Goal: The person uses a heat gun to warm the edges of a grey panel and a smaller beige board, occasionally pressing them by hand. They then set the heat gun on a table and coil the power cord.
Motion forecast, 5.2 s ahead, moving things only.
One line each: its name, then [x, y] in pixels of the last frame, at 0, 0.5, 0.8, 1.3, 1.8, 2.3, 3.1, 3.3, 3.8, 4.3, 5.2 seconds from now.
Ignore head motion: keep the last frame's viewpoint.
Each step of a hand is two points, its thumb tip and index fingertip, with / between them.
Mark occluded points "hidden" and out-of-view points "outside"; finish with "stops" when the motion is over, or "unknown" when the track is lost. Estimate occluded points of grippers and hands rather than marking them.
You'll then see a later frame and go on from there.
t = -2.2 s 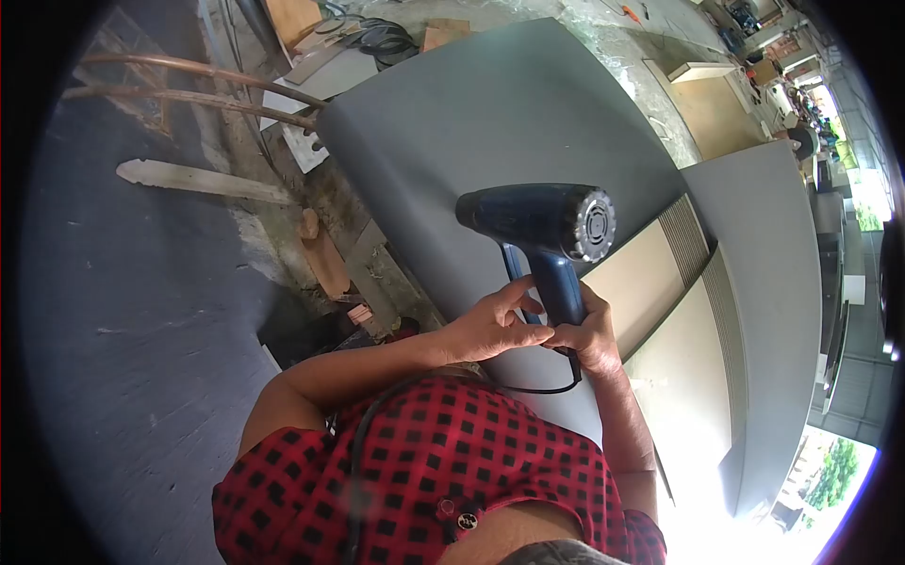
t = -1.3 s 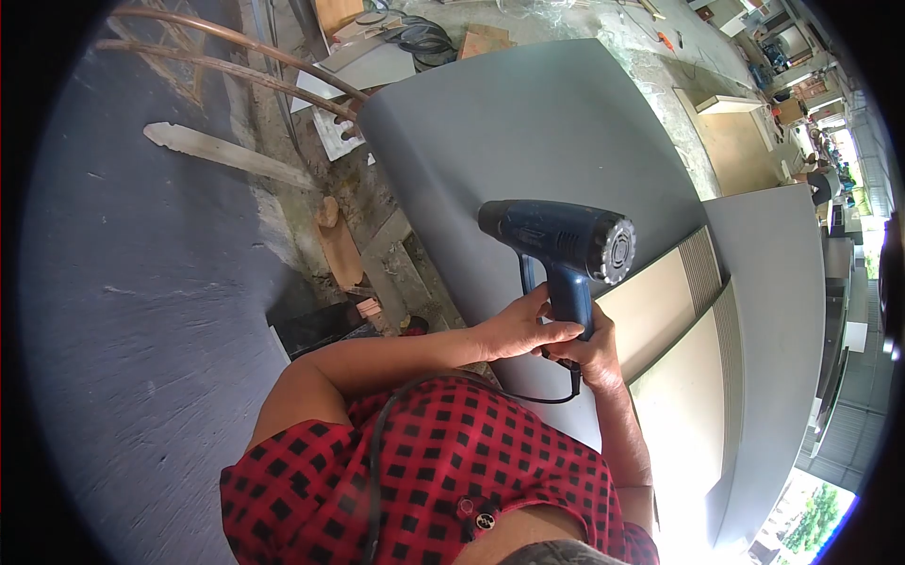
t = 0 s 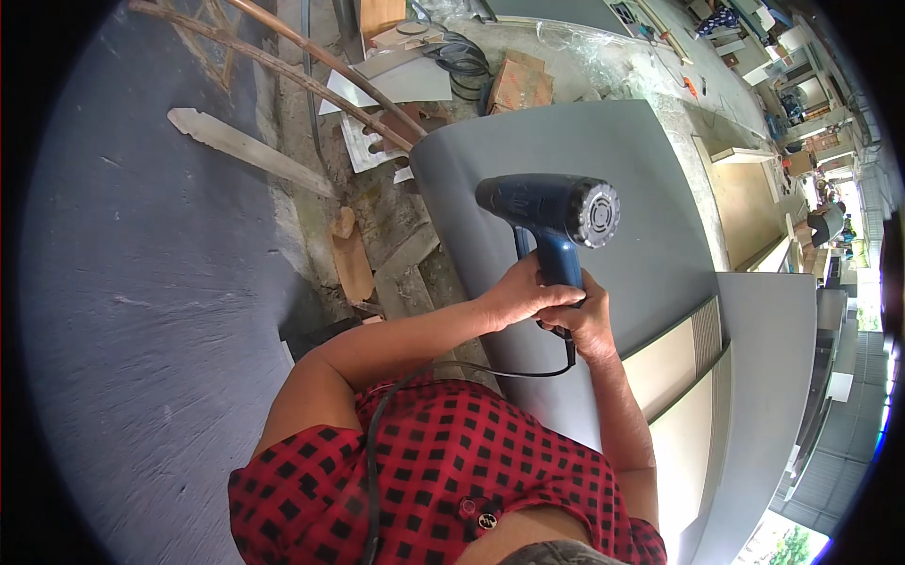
dark blue corded heat gun: [549, 219] [555, 223] [603, 229] [693, 265] [691, 268] [684, 267] [657, 143] [651, 128] [644, 131] [646, 130] [729, 272]
left hand: [578, 295]/[566, 268] [580, 299]/[564, 265] [584, 305]/[565, 259] [627, 346]/[614, 300] [679, 321]/[662, 300] [679, 318]/[663, 296] [660, 188]/[650, 184] [653, 172]/[643, 169] [649, 174]/[637, 170] [648, 172]/[631, 170] [648, 213]/[634, 209]
right hand: [542, 311]/[552, 275] [550, 317]/[552, 279] [589, 314]/[595, 287] [662, 320]/[668, 306] [657, 316]/[663, 305] [646, 316]/[650, 304] [630, 190]/[637, 188] [624, 174]/[633, 172] [619, 172]/[627, 171] [621, 173]/[628, 171] [698, 284]/[703, 289]

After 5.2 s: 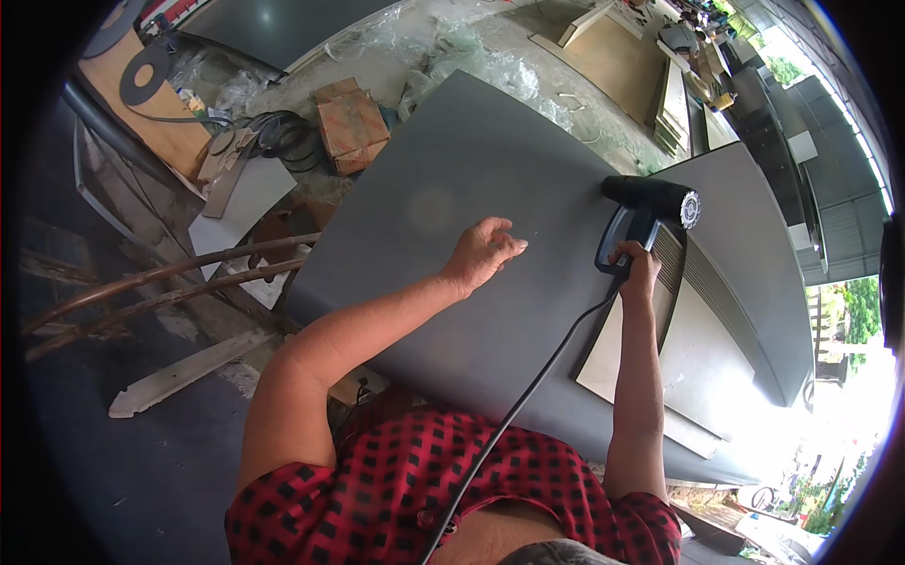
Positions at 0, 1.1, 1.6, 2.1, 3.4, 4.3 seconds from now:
dark blue corded heat gun: [649, 208] [494, 109] [479, 130] [407, 255] [512, 335] [534, 355]
left hand: [525, 241]/[511, 229] [430, 237]/[429, 231] [438, 236]/[433, 227] [436, 322]/[435, 306] [557, 390]/[546, 361] [572, 415]/[555, 375]
right hand: [623, 244]/[630, 243] [481, 157]/[489, 154] [480, 197]/[489, 189] [447, 350]/[439, 302] [531, 415]/[530, 381] [542, 434]/[544, 401]

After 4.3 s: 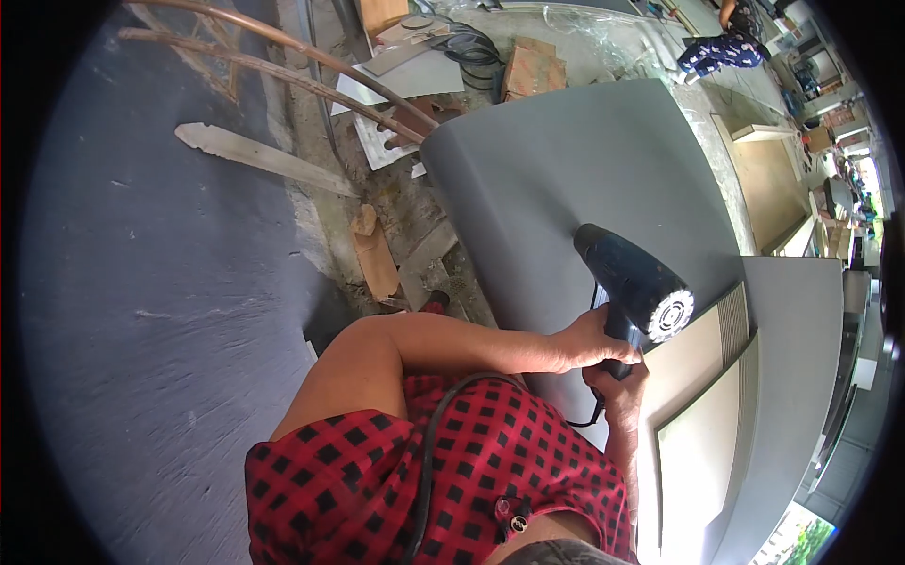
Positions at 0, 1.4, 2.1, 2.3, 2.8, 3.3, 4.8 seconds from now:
dark blue corded heat gun: [631, 285] [679, 328] [655, 496] [648, 517] [657, 509] [671, 496] outside
left hand: [636, 359]/[631, 323] [665, 391]/[673, 361] [607, 496]/[628, 476] [600, 498]/[621, 489] [621, 420]/[658, 432] [657, 387]/[698, 394] [672, 407]/[693, 403]
right hand: [592, 368]/[607, 343] [630, 395]/[660, 359] [621, 492]/[633, 495] [610, 506]/[622, 512] [616, 502]/[626, 507] [620, 502]/[636, 504] outside

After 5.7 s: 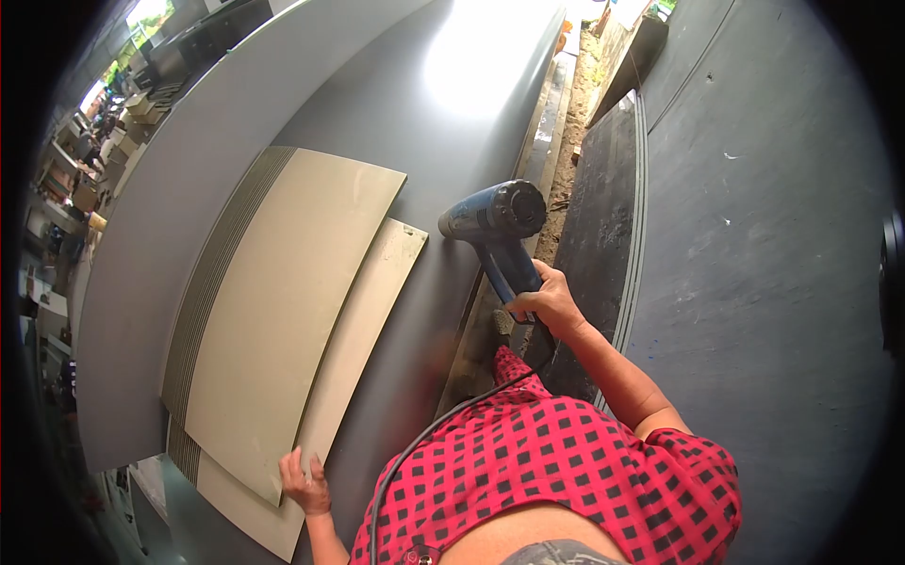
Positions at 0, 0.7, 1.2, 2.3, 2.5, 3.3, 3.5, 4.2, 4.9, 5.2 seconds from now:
dark blue corded heat gun: [496, 222] [511, 138] [517, 105] [434, 91] [408, 105] [402, 121] [404, 115] [524, 56] [534, 57] [515, 44]
left hand: [316, 459]/[299, 449] [417, 261]/[386, 229] [415, 255]/[378, 234] [465, 120]/[462, 122] [452, 119]/[448, 126] [448, 136]/[447, 141] [452, 129]/[449, 134] [554, 73]/[546, 77] [562, 71]/[554, 76] [544, 60]/[539, 66]
right hand: [512, 303]/[508, 273] [529, 205]/[524, 182] [534, 155]/[529, 139] [467, 132]/[458, 124] [447, 147]/[439, 136] [441, 164]/[434, 149] [445, 160]/[435, 146] [542, 86]/[536, 78] [549, 87]/[543, 79] [536, 73]/[529, 67]

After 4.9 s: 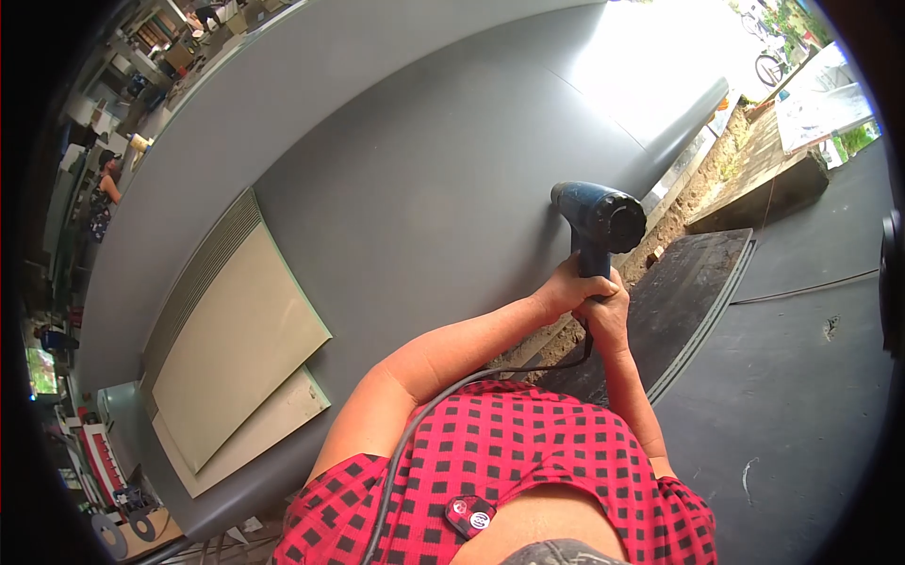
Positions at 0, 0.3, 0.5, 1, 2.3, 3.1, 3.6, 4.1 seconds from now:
dark blue corded heat gun: [597, 223] [574, 188] [519, 141] [451, 115] [281, 163] [437, 84] [500, 56] [506, 58]
left hand: [614, 287]/[608, 271] [599, 250]/[592, 246] [554, 199]/[549, 203] [484, 160]/[485, 163] [322, 191]/[328, 194] [469, 127]/[465, 128] [525, 88]/[521, 94] [535, 92]/[526, 96]
right hand: [580, 295]/[587, 267] [570, 268]/[574, 241] [527, 221]/[530, 201] [459, 182]/[469, 173] [317, 220]/[322, 204] [454, 151]/[461, 142] [515, 109]/[517, 105] [523, 110]/[526, 107]

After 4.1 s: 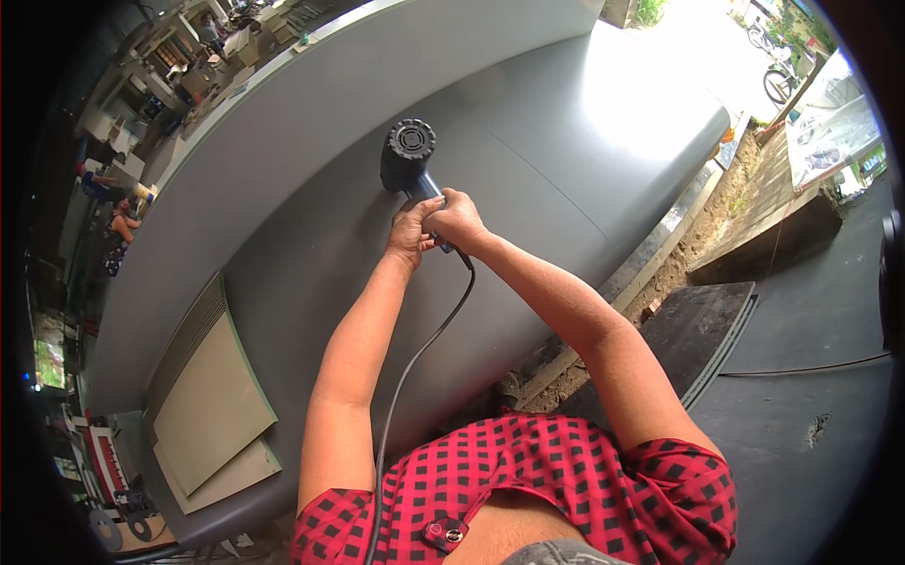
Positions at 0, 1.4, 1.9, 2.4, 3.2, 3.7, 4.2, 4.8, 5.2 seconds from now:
dark blue corded heat gun: [407, 158] [634, 258] [631, 259] [621, 258] [585, 121] [571, 116] [568, 115] [477, 83] [485, 86]
left hand: [436, 200]/[436, 198] [651, 319]/[640, 300] [645, 319]/[637, 300] [630, 320]/[627, 302] [618, 158]/[608, 156] [605, 147]/[595, 145] [603, 146]/[592, 144] [505, 109]/[501, 110] [497, 121]/[493, 127]
right hand: [428, 220]/[437, 211] [621, 335]/[629, 309] [612, 337]/[622, 311] [594, 333]/[610, 310] [602, 183]/[599, 164] [598, 167]/[590, 151] [594, 169]/[588, 156] [498, 128]/[500, 120] [501, 131]/[503, 127]

